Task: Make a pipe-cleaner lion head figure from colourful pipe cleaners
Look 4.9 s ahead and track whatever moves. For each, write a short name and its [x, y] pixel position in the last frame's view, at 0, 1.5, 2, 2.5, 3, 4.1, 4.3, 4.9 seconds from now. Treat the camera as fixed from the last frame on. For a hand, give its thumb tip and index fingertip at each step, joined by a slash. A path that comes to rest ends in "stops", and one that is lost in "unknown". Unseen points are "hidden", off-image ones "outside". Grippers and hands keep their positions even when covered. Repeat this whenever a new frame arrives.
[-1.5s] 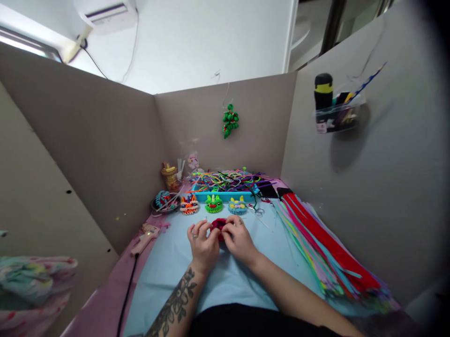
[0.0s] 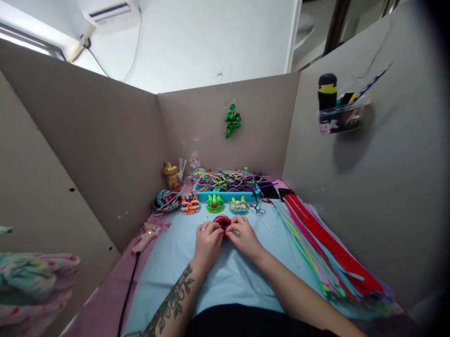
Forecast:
left hand: [223, 232]/[225, 234] [222, 232]/[224, 234] [217, 231]/[220, 236] [216, 232]/[221, 232] [220, 234]/[223, 237] [218, 232]/[223, 233] [218, 232]/[221, 233] [227, 248]/[210, 214]

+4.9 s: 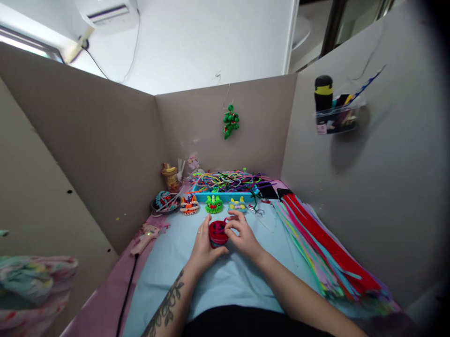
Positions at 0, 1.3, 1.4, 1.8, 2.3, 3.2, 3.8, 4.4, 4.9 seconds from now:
red striped pipe-cleaner lion head: [219, 233] [216, 235] [217, 235] [218, 234] [222, 242] [220, 236] [217, 231] stops
left hand: [226, 248]/[209, 215] [222, 247]/[212, 221] [222, 246]/[213, 222] [224, 246]/[214, 223] [229, 257]/[222, 228] [229, 255]/[216, 222] [225, 247]/[209, 219] [228, 247]/[216, 224] [225, 243]/[213, 220]
right hand: [227, 228]/[226, 232] [218, 248]/[219, 219] [219, 248]/[219, 219] [218, 248]/[219, 219] [215, 264]/[215, 224] [218, 251]/[217, 221] [220, 236]/[220, 218] [218, 237]/[219, 221] [215, 245]/[218, 218]

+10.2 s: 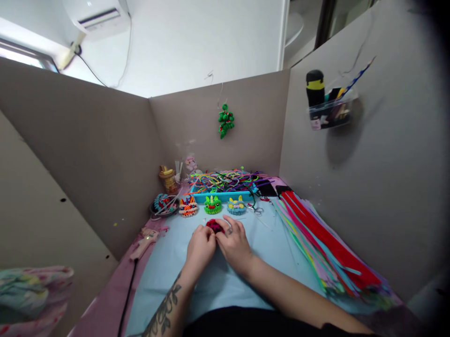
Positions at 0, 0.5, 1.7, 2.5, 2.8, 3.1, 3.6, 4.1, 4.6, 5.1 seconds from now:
red striped pipe-cleaner lion head: [214, 228] [220, 230] [220, 232] [216, 236] [216, 236] [215, 236] [213, 236] stops
left hand: [211, 234]/[214, 238] [214, 237]/[218, 241] [211, 235]/[215, 238] [213, 239]/[215, 244] [213, 236]/[214, 241] [212, 237]/[215, 242] [207, 234]/[210, 235] [204, 235]/[206, 237] [203, 239]/[206, 240] [203, 237]/[201, 234]

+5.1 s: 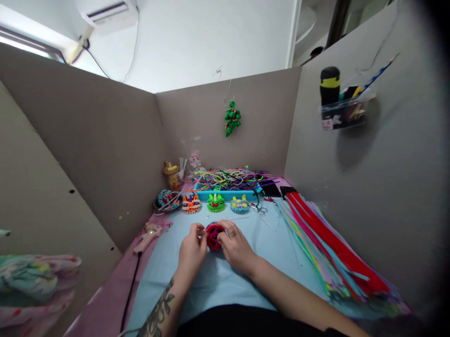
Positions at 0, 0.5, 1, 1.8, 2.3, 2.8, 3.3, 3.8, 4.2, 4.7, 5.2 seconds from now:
left hand: [206, 234]/[205, 231] [209, 231]/[202, 229] [204, 233]/[210, 232] [208, 237]/[213, 239] [214, 239]/[218, 237] [216, 238]/[221, 237] [216, 240]/[219, 238] [218, 236]/[220, 237] stops
right hand: [222, 240]/[216, 239] [223, 239]/[217, 240] [225, 239]/[219, 242] [221, 239]/[217, 232] [225, 233]/[220, 235] [224, 234]/[219, 236] [223, 237]/[216, 238] [227, 233]/[222, 228] [228, 230]/[225, 235] [226, 233]/[221, 235] [227, 234]/[221, 236]

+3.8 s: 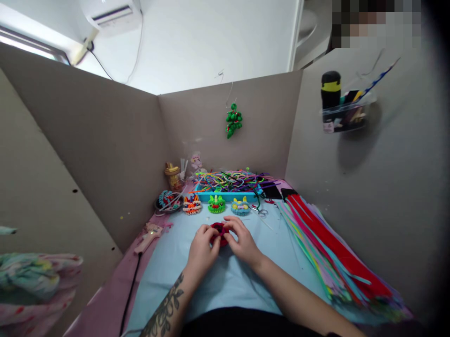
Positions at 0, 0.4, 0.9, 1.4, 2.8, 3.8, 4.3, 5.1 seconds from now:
red striped pipe-cleaner lion head: [220, 235] [220, 235] [219, 235] [219, 233] [218, 231] [220, 225] [217, 224] [217, 227]
right hand: [227, 234]/[223, 229] [228, 232]/[226, 236] [227, 234]/[221, 236] [227, 235]/[221, 237] [226, 235]/[219, 236] [228, 232]/[226, 235] [227, 235]/[223, 239] [228, 237]/[223, 242]

